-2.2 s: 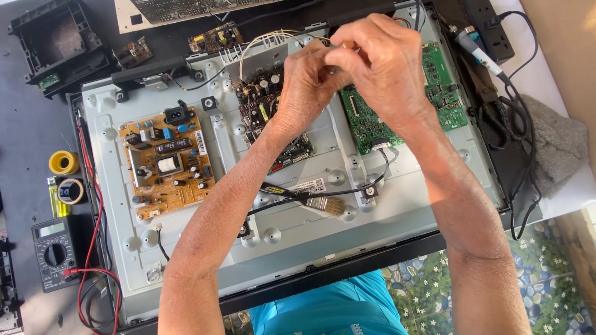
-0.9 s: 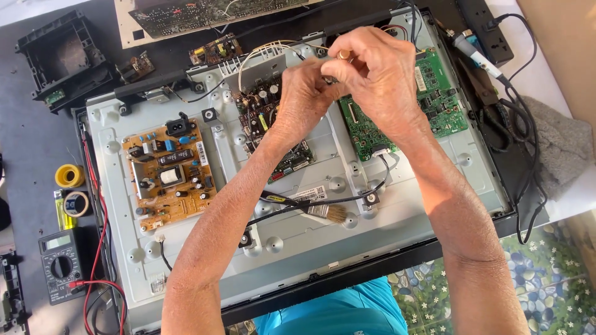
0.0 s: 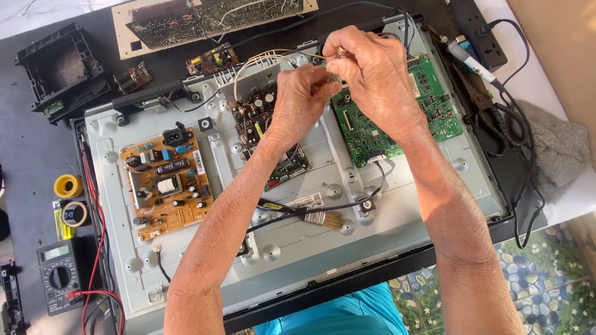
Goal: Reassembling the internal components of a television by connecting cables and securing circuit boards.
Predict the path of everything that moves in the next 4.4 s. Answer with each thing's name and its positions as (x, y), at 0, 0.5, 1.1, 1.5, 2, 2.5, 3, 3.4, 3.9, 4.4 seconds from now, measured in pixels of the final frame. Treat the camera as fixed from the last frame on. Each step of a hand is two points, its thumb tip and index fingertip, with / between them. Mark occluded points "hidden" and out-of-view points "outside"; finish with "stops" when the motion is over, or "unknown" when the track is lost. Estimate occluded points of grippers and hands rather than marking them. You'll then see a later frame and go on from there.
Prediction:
clear-handled tester screwdriver with brass cap: (340, 56) (332, 61) (386, 72) (353, 86) (348, 87) (379, 106) (433, 173) (418, 180) (399, 177) (404, 178)
left hand: (336, 83)/(322, 96) (319, 111)/(322, 95) outside/(252, 303) (360, 321)/(369, 309) (354, 306)/(364, 297) (363, 301)/(374, 295) (362, 289)/(370, 285) (352, 296)/(361, 291) (348, 289)/(354, 280) (344, 285)/(350, 277)
right hand: (337, 63)/(334, 61) (331, 69)/(332, 66) (379, 70)/(379, 82) (349, 86)/(355, 83) (349, 88)/(347, 85) (370, 106)/(374, 102) (441, 175)/(466, 167) (419, 180)/(436, 174) (399, 181)/(412, 174) (405, 178)/(421, 172)

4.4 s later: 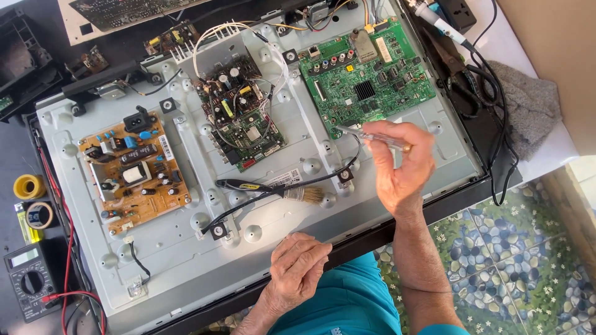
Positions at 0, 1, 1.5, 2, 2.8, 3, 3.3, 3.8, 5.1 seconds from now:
clear-handled tester screwdriver with brass cap: (374, 138) (342, 135) (341, 135) (340, 136) (346, 130) (341, 132) (340, 132) (339, 134) (385, 128)
left hand: (324, 255)/(330, 246) (321, 251)/(327, 242) (320, 251)/(327, 243) (319, 251)/(327, 244) (329, 247)/(336, 239) (330, 248)/(339, 239) (334, 250)/(342, 238) (288, 148)/(302, 141) (280, 118)/(282, 123)
right hand: (376, 138)/(391, 129) (343, 134)/(357, 124) (340, 136)/(355, 125) (338, 136)/(356, 127) (348, 130)/(364, 120) (340, 132)/(356, 120) (340, 133)/(355, 120) (341, 134)/(352, 119) (399, 122)/(418, 113)

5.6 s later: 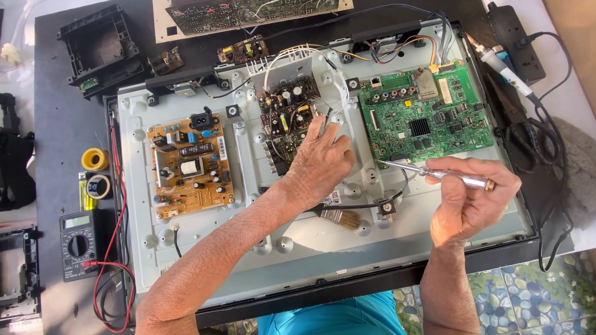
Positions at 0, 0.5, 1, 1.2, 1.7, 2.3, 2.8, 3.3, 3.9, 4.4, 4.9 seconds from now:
clear-handled tester screwdriver with brass cap: (438, 174) (434, 176) (436, 177) (440, 176) (478, 185) (386, 187) (385, 183) (394, 186) (501, 63) (493, 52) (488, 52)
left hand: (328, 162)/(334, 164) (327, 168)/(337, 167) (333, 160)/(343, 161) (337, 159)/(351, 158) (357, 159)/(366, 166) (343, 167)/(345, 163) (338, 168)/(339, 164) (350, 174)/(358, 164) (316, 234)/(323, 234) (261, 254)/(267, 248) (256, 254)/(268, 255)
right hand: (453, 173)/(476, 166) (449, 174)/(471, 165) (451, 175)/(472, 166) (457, 179)/(480, 169) (506, 193)/(505, 179) (351, 168)/(361, 162) (348, 162)/(358, 161) (375, 171)/(367, 175) (489, 75)/(483, 78) (483, 59)/(471, 60) (473, 61)/(468, 64)

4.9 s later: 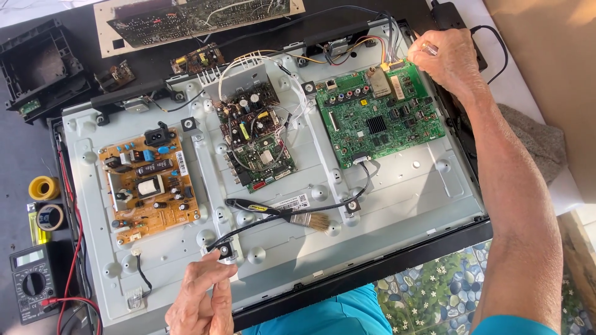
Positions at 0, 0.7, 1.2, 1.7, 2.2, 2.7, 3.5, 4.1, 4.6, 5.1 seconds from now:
left hand: (219, 272)/(232, 271) (201, 296)/(210, 289) (185, 305)/(197, 298) (188, 303)/(201, 293) (193, 296)/(200, 289) (192, 291)/(203, 283) (192, 294)/(200, 286) (193, 290)/(203, 284) (194, 283)/(205, 277) (250, 220)/(254, 215)
right hand: (416, 58)/(412, 61) (414, 53)/(418, 52) (406, 52)/(413, 55) (416, 57)/(415, 57) (417, 59)/(415, 68) (408, 55)/(407, 51) (410, 56)/(410, 57) (406, 56)/(417, 60) (413, 54)/(408, 58) (404, 52)/(414, 58)

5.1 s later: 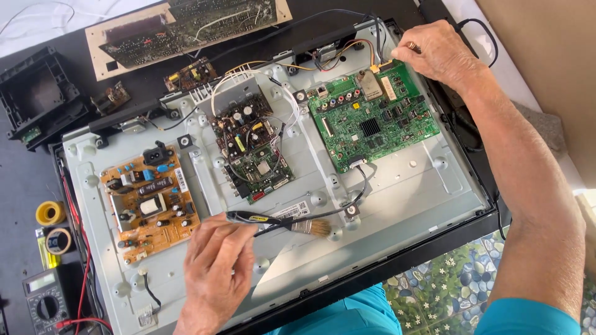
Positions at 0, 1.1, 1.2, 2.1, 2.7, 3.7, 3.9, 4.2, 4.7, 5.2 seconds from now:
clear-handled tester screwdriver with brass cap: (412, 47) hidden hidden hidden (429, 30) (444, 16) (439, 15) (431, 20) stops
left hand: (250, 233)/(254, 227) (250, 221)/(251, 210) (248, 221)/(249, 210) (242, 237)/(244, 228) (274, 199)/(278, 193) (410, 41)/(401, 50) (406, 42)/(396, 48) (400, 43)/(394, 53) (418, 39)/(399, 54) (407, 44)/(399, 51)
right hand: (394, 52)/(404, 57) (400, 48)/(412, 56) (406, 53)/(405, 52) (404, 48)/(408, 56) (422, 10)/(429, 6) (429, 4)/(437, 2) (424, 4)/(433, 4) (416, 12)/(426, 7) stops

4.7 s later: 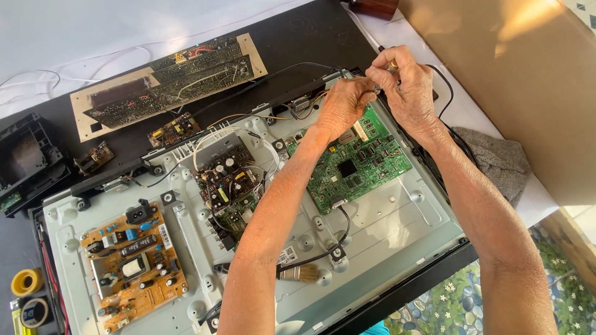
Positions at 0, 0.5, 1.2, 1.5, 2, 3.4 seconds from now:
clear-handled tester screwdriver with brass cap: (385, 77) (383, 77) (382, 79) (381, 75) (385, 76) (395, 57)
left hand: (378, 89)/(364, 102) (370, 93)/(364, 100) (375, 91)/(372, 92) (375, 86)/(367, 93) (394, 87)/(381, 68) (391, 80)/(383, 77)
right hand: (372, 68)/(378, 65) (370, 68)/(377, 66) (378, 60)/(375, 63) (389, 57)/(372, 54) (388, 55)/(384, 58) (382, 58)/(387, 53)

